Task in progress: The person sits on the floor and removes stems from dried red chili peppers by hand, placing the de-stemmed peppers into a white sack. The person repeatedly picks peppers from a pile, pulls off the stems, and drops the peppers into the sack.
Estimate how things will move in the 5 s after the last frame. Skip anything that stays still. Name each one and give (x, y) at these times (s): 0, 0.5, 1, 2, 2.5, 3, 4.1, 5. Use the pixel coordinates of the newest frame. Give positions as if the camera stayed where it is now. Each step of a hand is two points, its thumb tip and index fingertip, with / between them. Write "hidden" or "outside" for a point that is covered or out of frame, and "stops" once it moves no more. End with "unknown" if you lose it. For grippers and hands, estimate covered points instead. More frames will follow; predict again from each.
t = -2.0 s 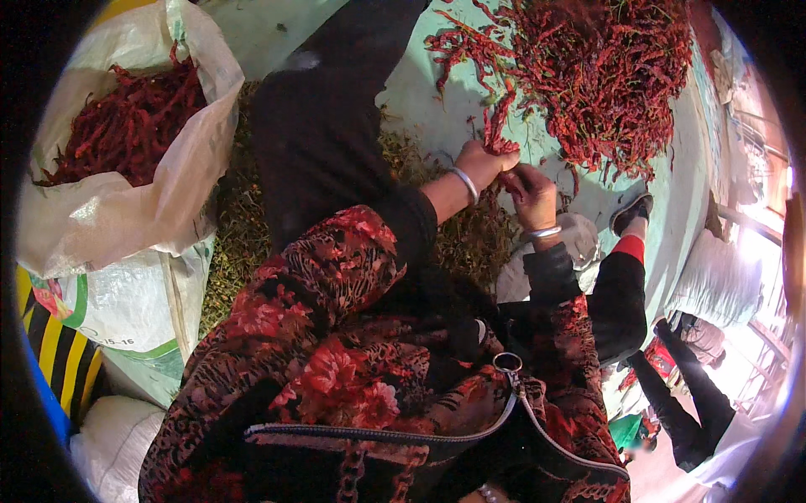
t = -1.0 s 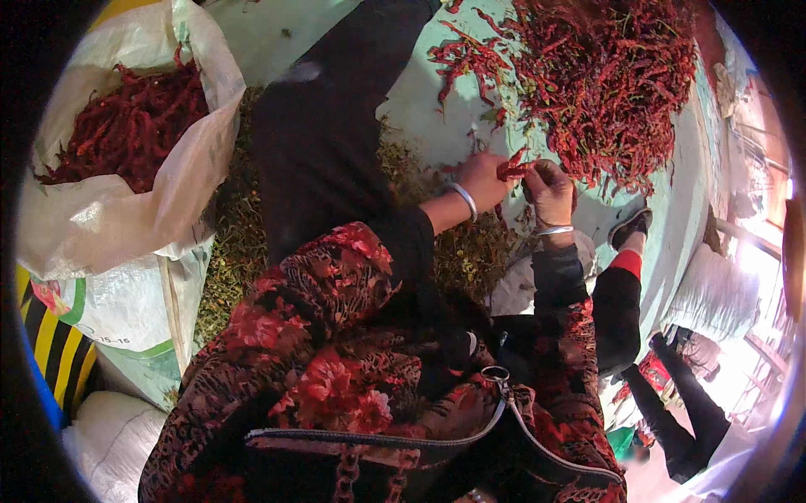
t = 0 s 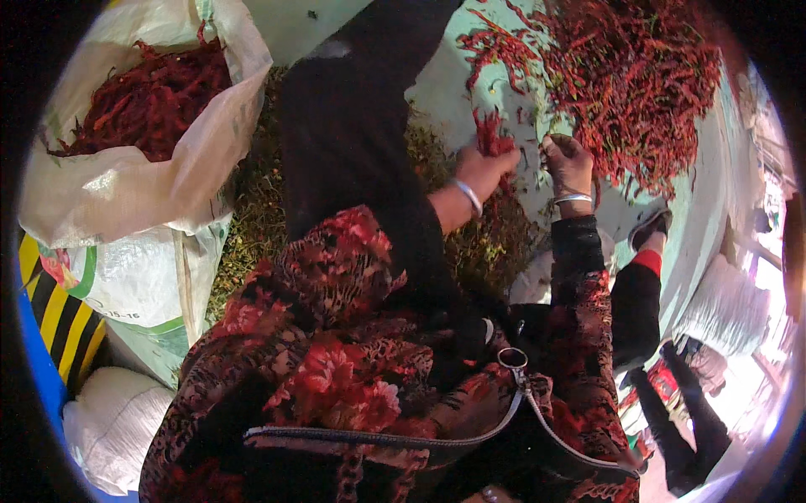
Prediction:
bunch of dried red chili peppers: (492, 138) (517, 159) (546, 236) (437, 109) (466, 114) (495, 127) (479, 126) (516, 140)
left hand: (514, 154)/(509, 152) (532, 185)/(528, 174) (544, 272)/(548, 259) (455, 93)/(463, 96) (492, 125)/(490, 117) (512, 138)/(511, 130) (506, 137)/(504, 139) (530, 156)/(524, 147)
right hand: (546, 137)/(546, 139) (541, 169)/(541, 169) (503, 161)/(513, 159) (502, 98)/(508, 102) (518, 141)/(515, 138) (500, 145)/(508, 141) (519, 149)/(528, 151) (546, 141)/(549, 143)

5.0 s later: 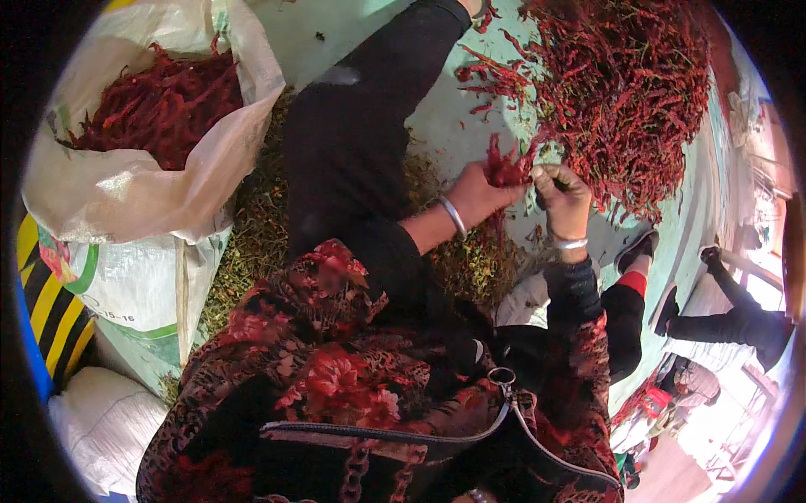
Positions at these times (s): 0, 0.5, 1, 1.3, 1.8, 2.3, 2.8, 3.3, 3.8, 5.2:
bunch of dried red chili peppers: (506, 170) (516, 210) (463, 145) (500, 178) (499, 179) (483, 159) (480, 154) (483, 146) (481, 155) hidden
left hand: (519, 185)/(514, 177) (525, 240)/(528, 227) (485, 156)/(482, 155) (515, 200)/(514, 192) (516, 204)/(508, 197) (505, 177)/(500, 175) (502, 170)/(498, 167) (509, 162)/(506, 153) (503, 172)/(502, 159) (192, 74)/(195, 3)
right hand: (535, 171)/(538, 173) (507, 149)/(514, 159) (514, 140)/(515, 139) (527, 188)/(528, 185) (519, 116)/(516, 95) (549, 121)/(551, 116) (557, 122)/(552, 120) (519, 173)/(513, 165) (505, 197)/(503, 192) (511, 164)/(517, 159)

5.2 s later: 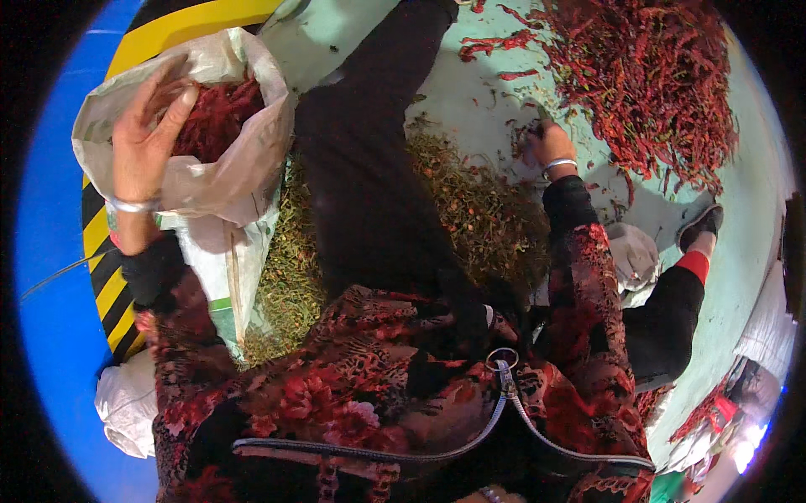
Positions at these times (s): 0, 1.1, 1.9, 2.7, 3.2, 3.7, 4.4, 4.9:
handful of dried chili scraps: hidden (520, 180) (533, 208) (525, 195) (527, 190) (524, 196) (526, 192) (498, 174)
left hand: (196, 103)/(187, 61) (525, 173)/(522, 174) (541, 198)/(545, 207) (530, 171)/(532, 184) (527, 165)/(532, 185) (529, 180)/(531, 189) (536, 186)/(536, 197) (511, 172)/(512, 177)
right hand: (535, 133)/(542, 128) (530, 176)/(530, 176) (590, 186)/(596, 174) (594, 163)/(602, 162) (593, 190)/(598, 187) (591, 196)/(594, 194) (540, 196)/(543, 193) (531, 163)/(541, 159)

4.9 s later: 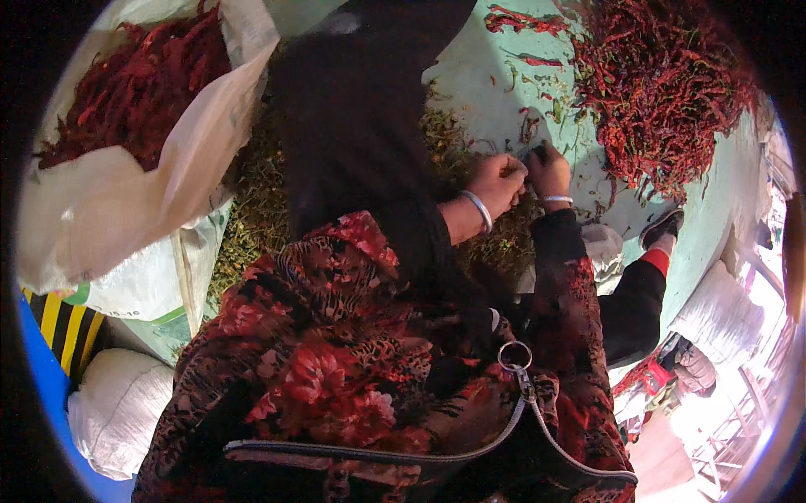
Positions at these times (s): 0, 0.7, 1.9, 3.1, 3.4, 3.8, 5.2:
handful of dried chili scraps: (511, 171) (517, 163) (501, 156) (541, 143) hidden hidden hidden
left hand: (528, 174)/(526, 177) (522, 142)/(525, 159) (496, 127)/(503, 144) (551, 114)/(560, 130) (661, 354)/(673, 330) (547, 147)/(559, 126) (539, 172)/(536, 170)
right hand: (532, 154)/(540, 151) (546, 132)/(547, 123) (533, 120)/(535, 114) (607, 232)/(605, 223) (540, 251)/(550, 238) (538, 195)/(561, 174) (559, 135)/(564, 141)

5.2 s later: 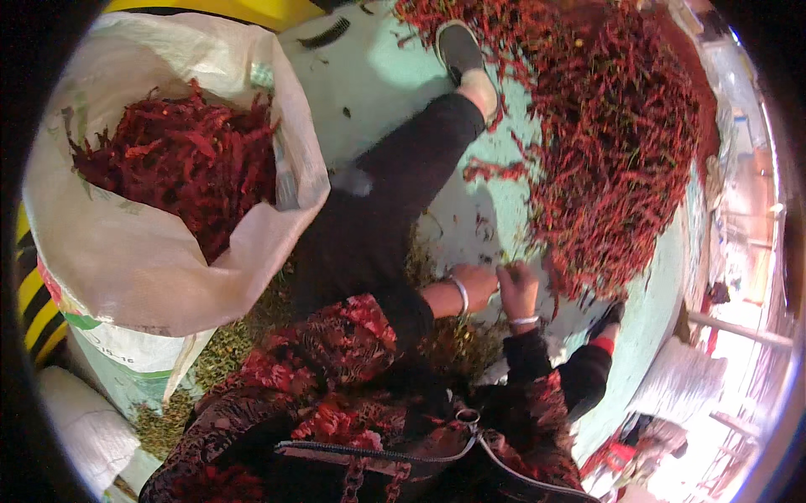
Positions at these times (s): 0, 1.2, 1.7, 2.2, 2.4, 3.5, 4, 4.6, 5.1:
small bunch of dried red chili peppers: hidden hidden (491, 276) (497, 300) (491, 340) (500, 294) (484, 279) (480, 284) (502, 330)
left hand: (489, 298)/(487, 296) (496, 268)/(502, 265) (497, 251)/(501, 257) (501, 307)/(494, 307) (492, 359)/(493, 354) (511, 305)/(503, 306) (498, 281)/(495, 280) (495, 269)/(496, 277) (501, 337)/(504, 335)
right hand: (507, 266)/(511, 271) (535, 226)/(539, 217) (502, 274)/(504, 267) (519, 300)/(518, 300) (512, 314)/(510, 319) (607, 400)/(604, 401) (501, 246)/(497, 230) (492, 323)/(496, 310) (511, 293)/(512, 303)

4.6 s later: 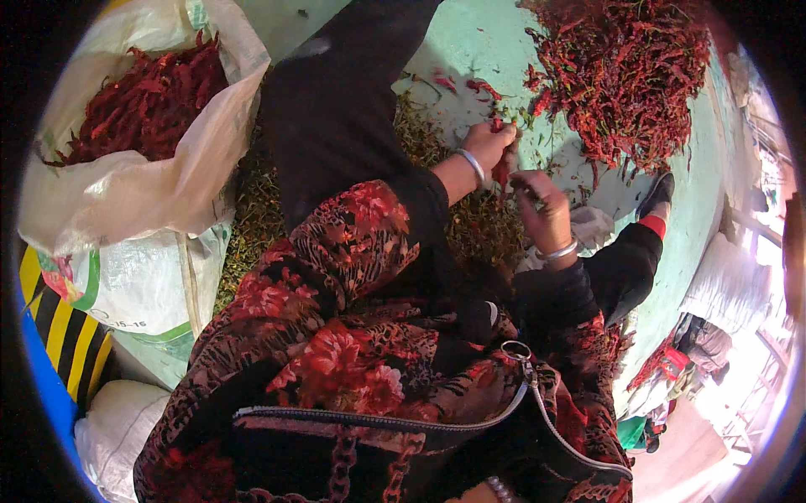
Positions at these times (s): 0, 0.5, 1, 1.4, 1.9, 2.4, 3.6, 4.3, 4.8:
small bunch of dried red chili peppers: (500, 148) (534, 195) (508, 141) (525, 160) (526, 193) (520, 160) (524, 181) (514, 147) (506, 144)
clump of dried red chilies with stems: hidden hidden hidden hidden hidden hidden hidden (559, 89) (532, 69)
left hand: (513, 128)/(516, 138) (534, 203)/(538, 201) (526, 143)/(523, 139) (506, 162)/(521, 145) (537, 205)/(541, 200) (509, 160)/(524, 144) (508, 175)/(519, 169) (539, 163)/(528, 157) (524, 130)/(524, 133)
right hand: (521, 188)/(522, 171) (538, 153)/(542, 166) (460, 81)/(449, 71) (534, 155)/(528, 144) (505, 136)/(504, 119) (523, 156)/(521, 148) (534, 186)/(531, 179) (565, 115)/(577, 101) (569, 98)/(573, 95)

